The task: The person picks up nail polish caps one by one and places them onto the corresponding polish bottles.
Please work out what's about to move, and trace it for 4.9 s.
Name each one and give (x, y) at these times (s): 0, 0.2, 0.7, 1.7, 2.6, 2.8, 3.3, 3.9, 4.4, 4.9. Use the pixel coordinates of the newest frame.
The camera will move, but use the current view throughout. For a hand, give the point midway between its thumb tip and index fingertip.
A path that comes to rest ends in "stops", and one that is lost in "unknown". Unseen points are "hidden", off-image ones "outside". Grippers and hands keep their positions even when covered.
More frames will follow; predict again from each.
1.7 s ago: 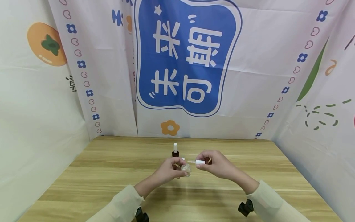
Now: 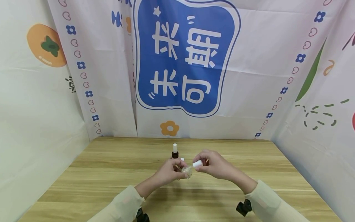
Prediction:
white nail polish brush cap: (197, 164) (196, 164) (193, 165) (191, 165) (190, 163) stops
right hand: (190, 166) (188, 167) (185, 168) (184, 169) (183, 162) stops

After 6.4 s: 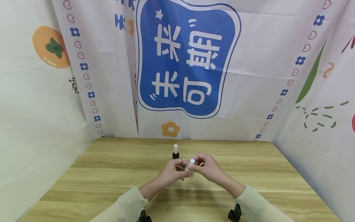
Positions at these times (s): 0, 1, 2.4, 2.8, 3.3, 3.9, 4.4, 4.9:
white nail polish brush cap: (192, 163) (193, 164) (193, 164) (193, 164) (194, 164) (196, 164) (197, 163) (199, 163)
left hand: (187, 170) (188, 171) (187, 171) (188, 171) (189, 171) (190, 171) (191, 170) (194, 168)
right hand: (186, 166) (186, 166) (186, 166) (187, 165) (188, 166) (189, 166) (191, 165) (193, 165)

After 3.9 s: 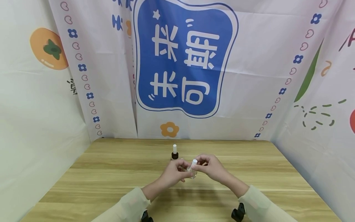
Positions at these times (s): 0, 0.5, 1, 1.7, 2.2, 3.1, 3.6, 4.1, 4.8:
clear nail polish bottle: (192, 173) (193, 172) (196, 171) (202, 171) (205, 169) (207, 170) (207, 170) (207, 171) hidden
white nail polish brush cap: (194, 163) (195, 163) (198, 163) (204, 163) (206, 161) (208, 162) (209, 163) (209, 164) hidden
left hand: (188, 171) (189, 170) (192, 168) (198, 169) (200, 167) stops
right hand: (188, 166) (190, 165) (192, 164) (197, 164) (200, 163) (203, 163) stops

